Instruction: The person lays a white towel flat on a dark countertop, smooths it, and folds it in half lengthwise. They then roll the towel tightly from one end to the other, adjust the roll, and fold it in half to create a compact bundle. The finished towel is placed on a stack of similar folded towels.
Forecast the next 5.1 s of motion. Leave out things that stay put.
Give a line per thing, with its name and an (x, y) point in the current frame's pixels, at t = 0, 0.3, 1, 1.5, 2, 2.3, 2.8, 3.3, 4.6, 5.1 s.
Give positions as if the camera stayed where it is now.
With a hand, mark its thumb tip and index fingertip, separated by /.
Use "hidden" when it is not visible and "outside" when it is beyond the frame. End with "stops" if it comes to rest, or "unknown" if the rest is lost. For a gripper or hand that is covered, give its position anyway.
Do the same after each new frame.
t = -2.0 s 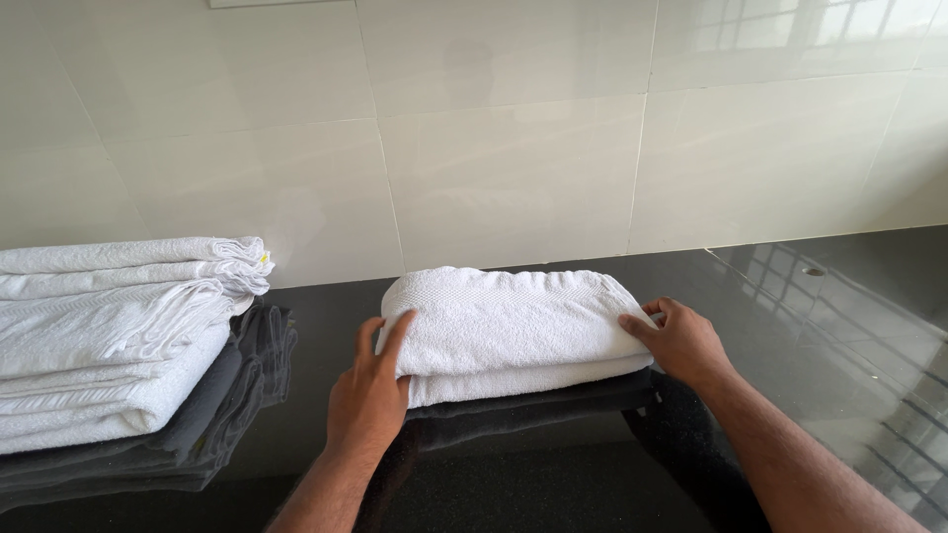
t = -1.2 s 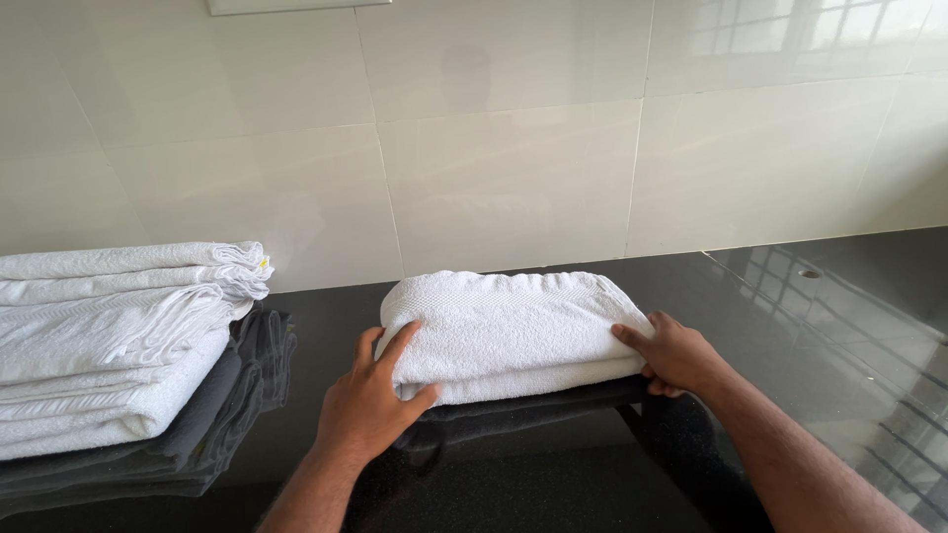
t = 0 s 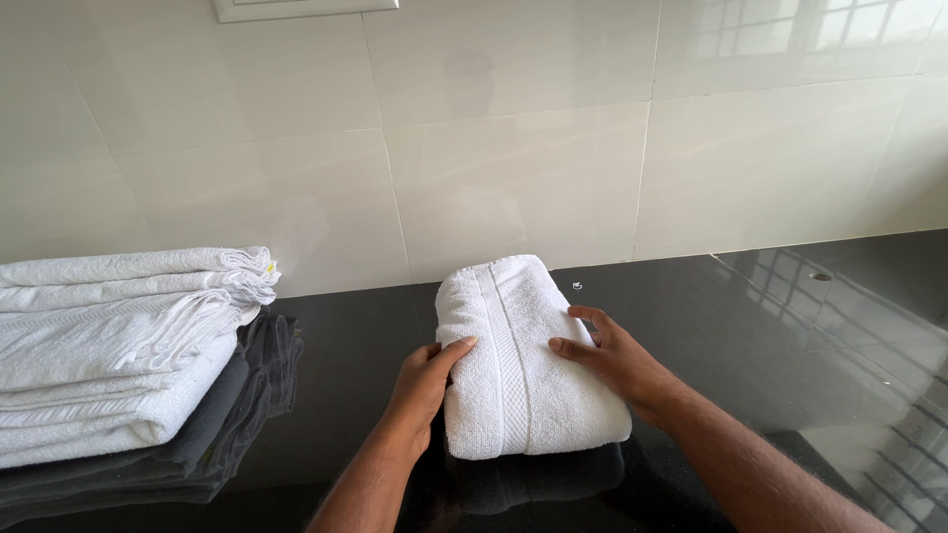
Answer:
folded white towel with woven band: (526, 360) (528, 361) (526, 361) (519, 374) (519, 377) (525, 382) (528, 386) (529, 385) (515, 369) (517, 361)
left hand: (470, 338)/(458, 353) (449, 323)/(461, 344) (449, 323)/(453, 317) (466, 298)/(455, 330) (462, 308)/(428, 302) (462, 308)/(451, 286) (444, 298)/(424, 314) (471, 306)/(444, 305) (472, 312)/(438, 324) (484, 332)/(455, 351)
right hand: (549, 336)/(576, 314) (549, 339)/(586, 317) (540, 309)/(567, 297) (539, 335)/(546, 308) (523, 303)/(544, 280) (522, 320)/(531, 286) (542, 301)/(557, 292) (538, 303)/(556, 288) (532, 310)/(548, 290) (531, 311)/(545, 287)

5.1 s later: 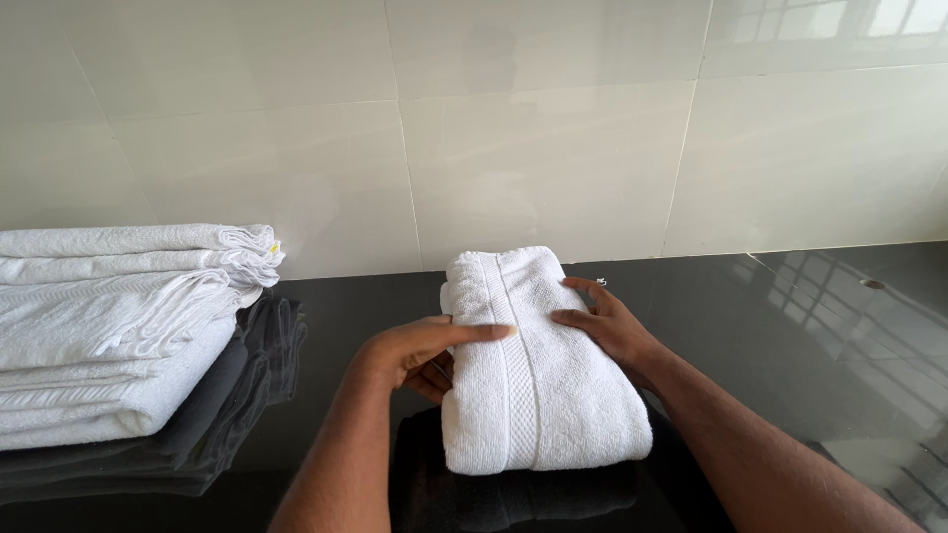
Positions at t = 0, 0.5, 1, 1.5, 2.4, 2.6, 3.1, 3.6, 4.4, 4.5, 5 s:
folded white towel with woven band: (536, 364) (505, 338) (504, 334) (505, 340) (515, 358) (524, 370) (527, 368) (528, 345) (533, 336) (533, 336) (533, 343)
left hand: (503, 334)/(469, 349) (455, 297)/(407, 270) (456, 320)/(420, 340) (428, 314)/(426, 350) (409, 314)/(409, 328) (386, 308)/(359, 304) (473, 446)/(485, 355) (417, 387)/(455, 321) (405, 355)/(455, 317) (405, 359)/(453, 317) (443, 362)/(423, 296)
right hand: (554, 310)/(569, 284) (567, 293)/(572, 283) (550, 306)/(564, 284) (572, 309)/(575, 295) (566, 382)/(540, 321) (549, 401)/(525, 342) (562, 410)/(525, 338) (627, 376)/(595, 322) (650, 369)/(601, 327) (645, 376)/(603, 326) (597, 369)/(597, 332)

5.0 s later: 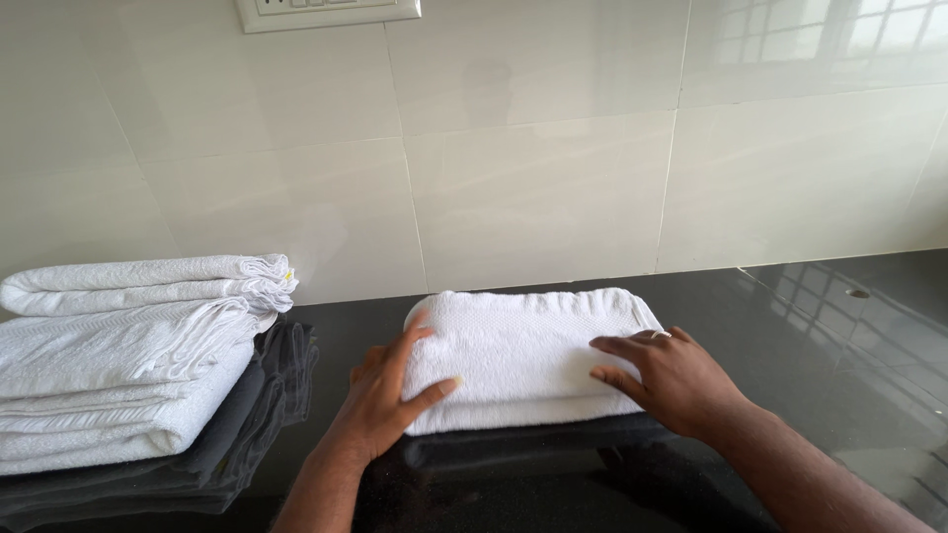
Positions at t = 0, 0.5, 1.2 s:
folded white towel with woven band: (533, 360) (545, 373) (543, 381)
left hand: (447, 379)/(427, 316) (415, 311)/(415, 309) (423, 316)/(425, 333)
right hand: (593, 382)/(593, 347) (635, 282)/(645, 272) (611, 302)/(637, 304)

